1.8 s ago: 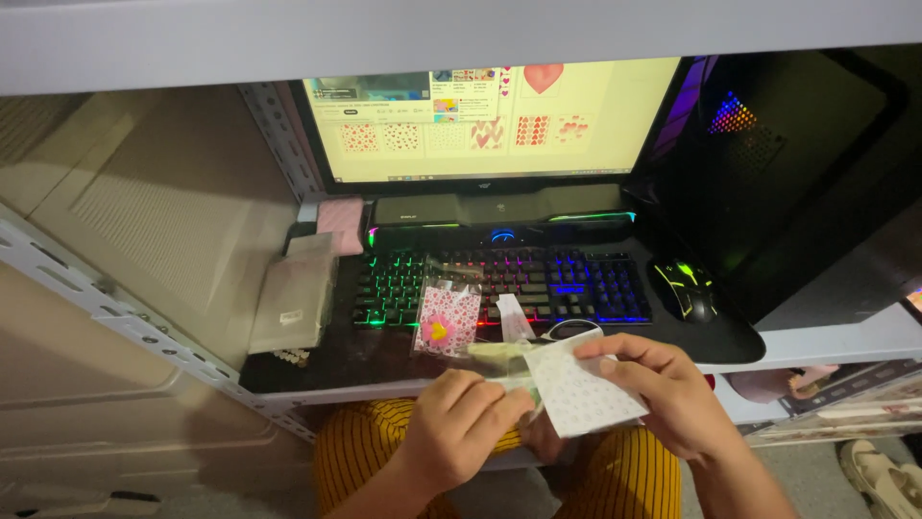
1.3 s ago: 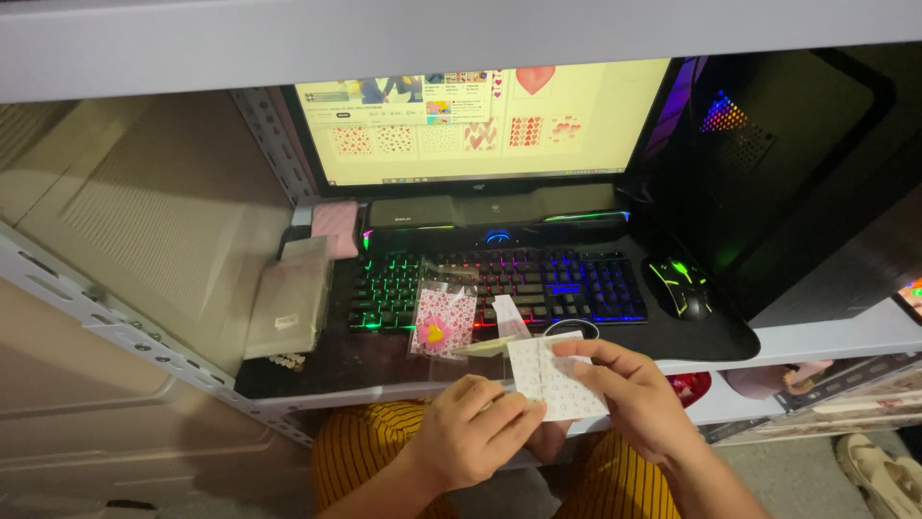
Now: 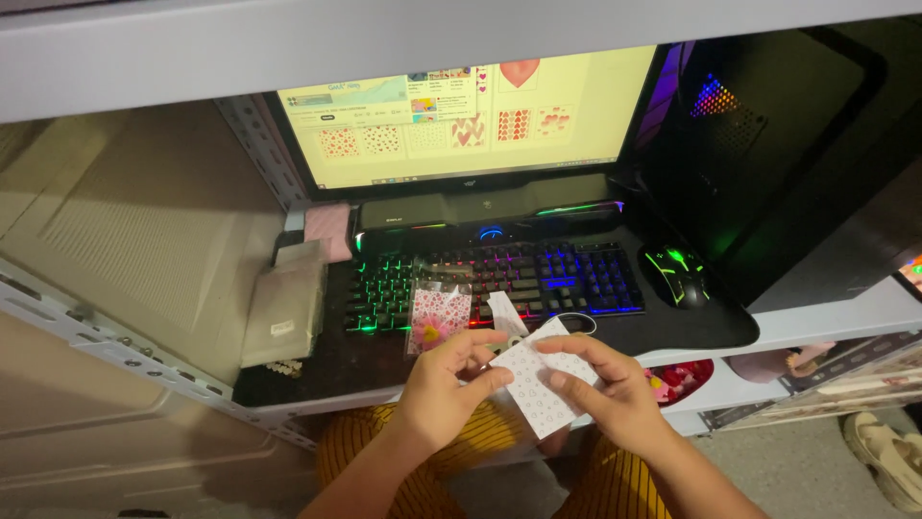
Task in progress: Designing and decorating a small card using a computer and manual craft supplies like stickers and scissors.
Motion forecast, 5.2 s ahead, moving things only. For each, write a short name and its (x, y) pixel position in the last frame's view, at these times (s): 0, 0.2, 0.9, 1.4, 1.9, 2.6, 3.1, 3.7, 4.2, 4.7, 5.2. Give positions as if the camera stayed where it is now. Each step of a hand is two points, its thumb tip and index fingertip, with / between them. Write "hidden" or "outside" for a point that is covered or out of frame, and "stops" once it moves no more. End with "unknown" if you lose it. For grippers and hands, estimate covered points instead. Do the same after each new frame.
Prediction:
white heart-patterned card: (545, 378) (537, 356) (528, 374) (524, 374) (519, 382) (520, 405) (520, 420) (535, 383) (535, 375) (542, 408) (542, 416)
clear plastic sleeve: (511, 411) (513, 404) (522, 425) (518, 429) (507, 426) (503, 432) (503, 444) (522, 432) (539, 434) (543, 437) (543, 441)
left hand: (506, 376)/(506, 341) (497, 365)/(496, 339) (500, 375)/(496, 322) (491, 369)/(488, 329) (488, 358)/(487, 324) (504, 373)/(513, 343) (523, 404)/(518, 395) (529, 393)/(518, 386) (536, 384)/(525, 379) (541, 387)/(532, 380) (543, 379)/(534, 370)
right hand: (551, 377)/(539, 348) (572, 365)/(565, 321) (550, 372)/(553, 330) (555, 358)/(538, 339) (558, 360)/(531, 351) (527, 401)/(535, 408) (516, 411)/(519, 416) (558, 366)/(549, 346) (570, 383)/(564, 375) (580, 392)/(574, 390) (578, 379)/(576, 377)

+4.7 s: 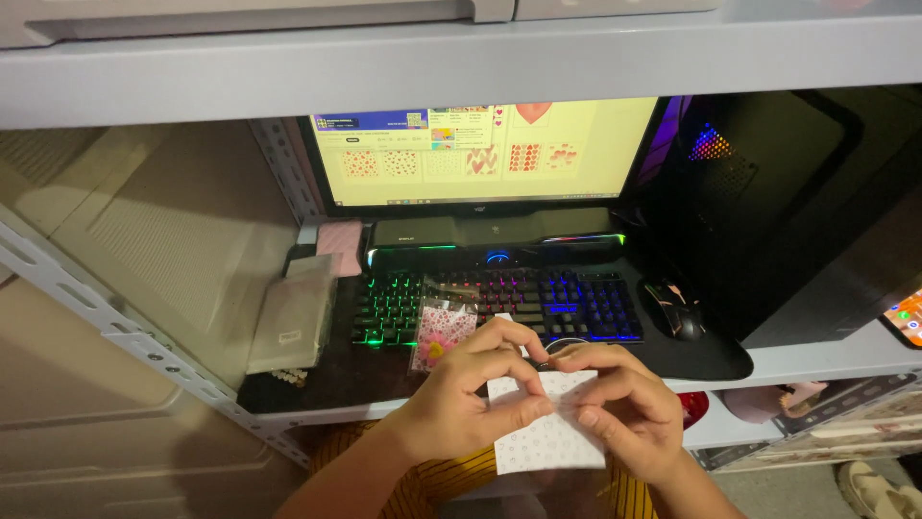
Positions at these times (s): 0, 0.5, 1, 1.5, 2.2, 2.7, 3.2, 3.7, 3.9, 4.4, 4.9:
clear plastic sleeve: (547, 453) (547, 457) (542, 438) (540, 426) (546, 419) (545, 424) (535, 423) (543, 431) (540, 430) (538, 422) (534, 425)
left hand: (548, 404)/(540, 396) (549, 396)/(542, 386) (543, 385)/(536, 381) (527, 346)/(526, 345) (521, 358)/(526, 361) (518, 351)/(521, 352) (510, 351)/(514, 351) (508, 361)/(513, 355) stops
right hand: (584, 411)/(578, 408) (582, 399)/(581, 396) (581, 390)/(574, 385) (566, 350)/(560, 349) (583, 346)/(573, 346) (580, 347)/(573, 344) (581, 357)/(574, 356) (580, 362)/(571, 357) (580, 366)/(572, 358) (562, 370)/(550, 369) (560, 371)/(553, 370)

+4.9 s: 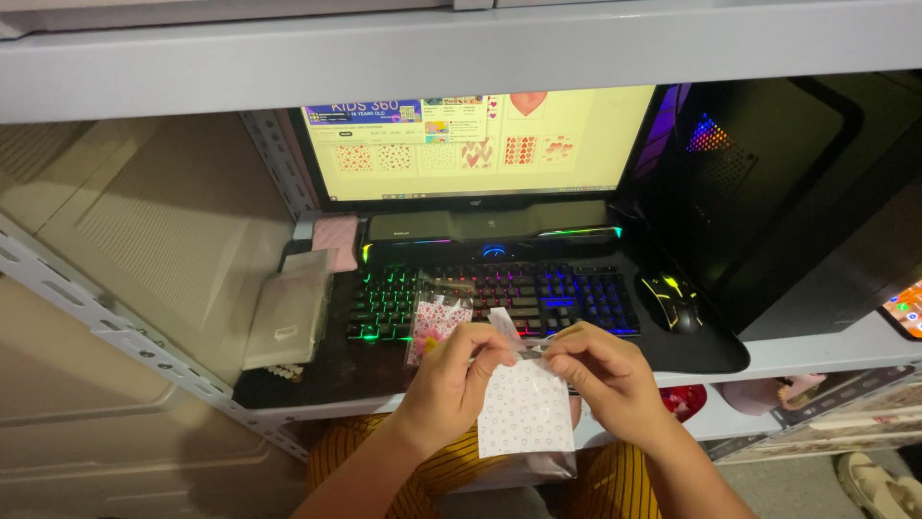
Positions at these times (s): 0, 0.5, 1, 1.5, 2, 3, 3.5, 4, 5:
white heart-patterned card: (526, 408) (529, 401) (535, 413) (517, 371) (521, 398) (521, 402) (518, 397) (517, 390) (520, 389)
clear plastic sleeve: (527, 417) (531, 408) (539, 421) (509, 371) (504, 404) (504, 408) (502, 407) stops
left hand: (502, 354)/(503, 352) (513, 370)/(507, 348) (505, 362)/(505, 356) (453, 352)/(487, 364) (480, 389)/(498, 374) (492, 396)/(485, 408) (491, 393)/(484, 403) (489, 391)/(475, 401) (493, 390)/(487, 392)
right hand: (554, 363)/(547, 362) (557, 360)/(550, 359) (558, 357)/(551, 355) (571, 374)/(566, 386) (562, 368)/(559, 372) (563, 361)/(551, 375) (563, 363)/(551, 380) (565, 375)/(552, 383) (565, 381)/(554, 387)

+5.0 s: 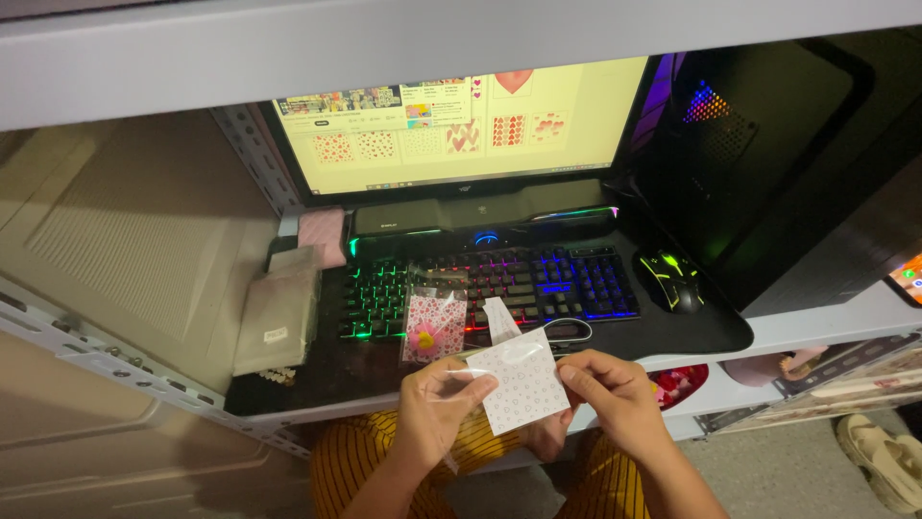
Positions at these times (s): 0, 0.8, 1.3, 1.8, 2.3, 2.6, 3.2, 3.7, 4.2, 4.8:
white heart-patterned card: (519, 382) (540, 345) (521, 390) (515, 356) (494, 327) (455, 380) (398, 351) (354, 343) (203, 415) (297, 377)
clear plastic sleeve: (500, 395) (523, 329) (518, 363) (517, 332) (496, 306) (458, 355) (389, 323) (345, 314) (171, 393) (321, 371)
pink basket of craft flowers: (677, 385) (677, 385) (677, 385) (677, 385) (677, 385) (677, 385) (668, 377) (756, 466) (380, 322) (267, 294)
left hand: (491, 385)/(485, 387) (454, 345)/(482, 326) (497, 357)/(501, 349) (429, 339)/(401, 319) (419, 340)/(389, 311) (435, 366)/(407, 321) (381, 350)/(348, 327) (332, 341)/(301, 327) (167, 437)/(97, 459) (279, 402)/(292, 397)
right hand: (565, 372)/(554, 379) (554, 366)/(564, 376) (546, 345)/(542, 346) (547, 325)/(547, 327) (525, 303)/(524, 302) (507, 371)/(496, 365) (682, 389)/(673, 402) (813, 469)/(783, 447) (445, 297)/(436, 299) (321, 297)/(329, 278)

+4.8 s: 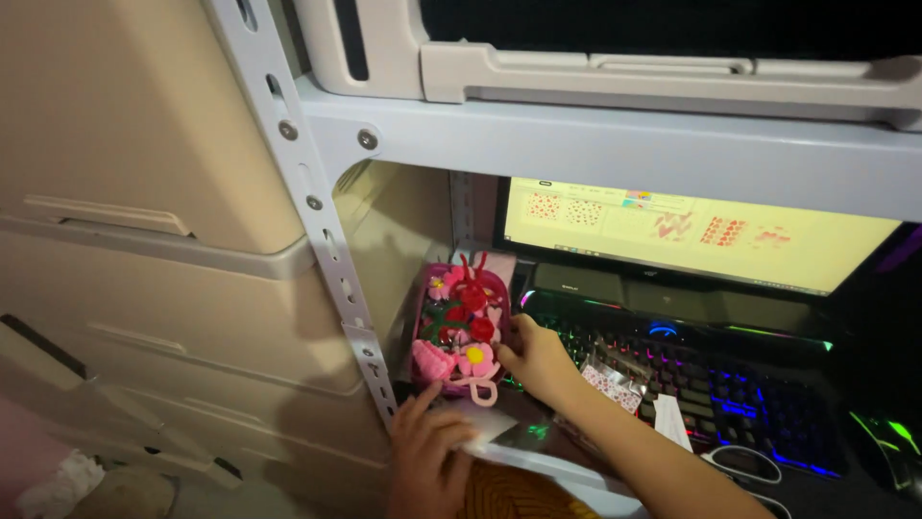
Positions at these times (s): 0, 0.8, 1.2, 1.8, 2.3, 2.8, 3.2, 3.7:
white heart-patterned card: (483, 422) hidden hidden (493, 430) (531, 428) (558, 428) (555, 422) (556, 326)
clear plastic sleeve: (506, 425) (513, 425) (511, 422) (508, 420) (532, 390) (559, 375) (552, 370) hidden
small pink heart decoration: (494, 313) (510, 316) (515, 316) (523, 317) (572, 424) (575, 428) (568, 422) (567, 320)
left hand: (464, 440)/(471, 439) (482, 430)/(487, 427) (485, 429)/(489, 428) (479, 418)/(482, 416) (504, 413)/(507, 390) (548, 424)/(537, 383) (561, 424)/(541, 380) (504, 414)/(486, 368)
right hand: (499, 348)/(507, 332) (517, 304)/(501, 300) (501, 334)/(500, 327) (540, 308)/(531, 308) (590, 408)/(579, 407) (594, 419)/(581, 419) (582, 410)/(575, 412) (590, 322)/(589, 322)

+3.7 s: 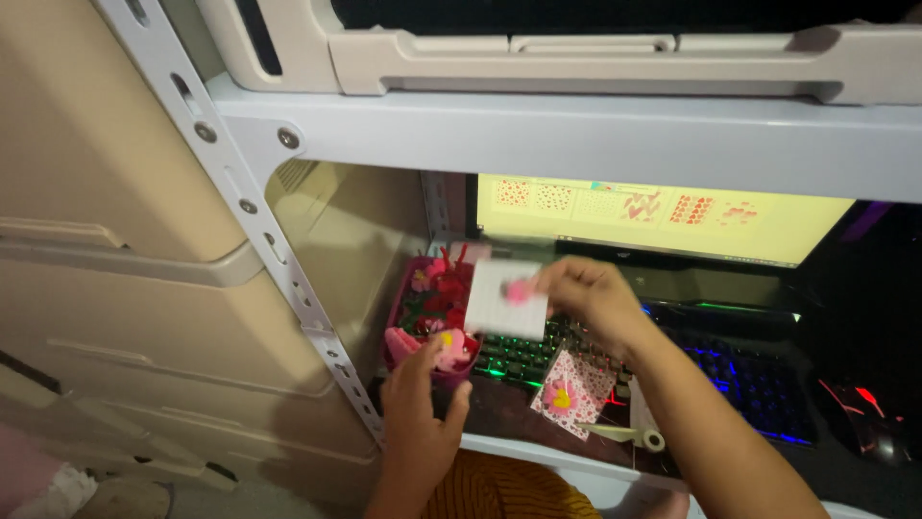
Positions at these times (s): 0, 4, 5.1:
white heart-patterned card: (507, 298) (444, 370) (444, 370)
packaged pink flower card: (573, 391) (425, 313) hidden
black and white scissors: (650, 440) (650, 440) (635, 407)
white paper strips: (641, 408) (641, 408) (489, 296)
left hand: (460, 388)/(440, 345) (424, 337)/(395, 314) (464, 296)/(470, 289)

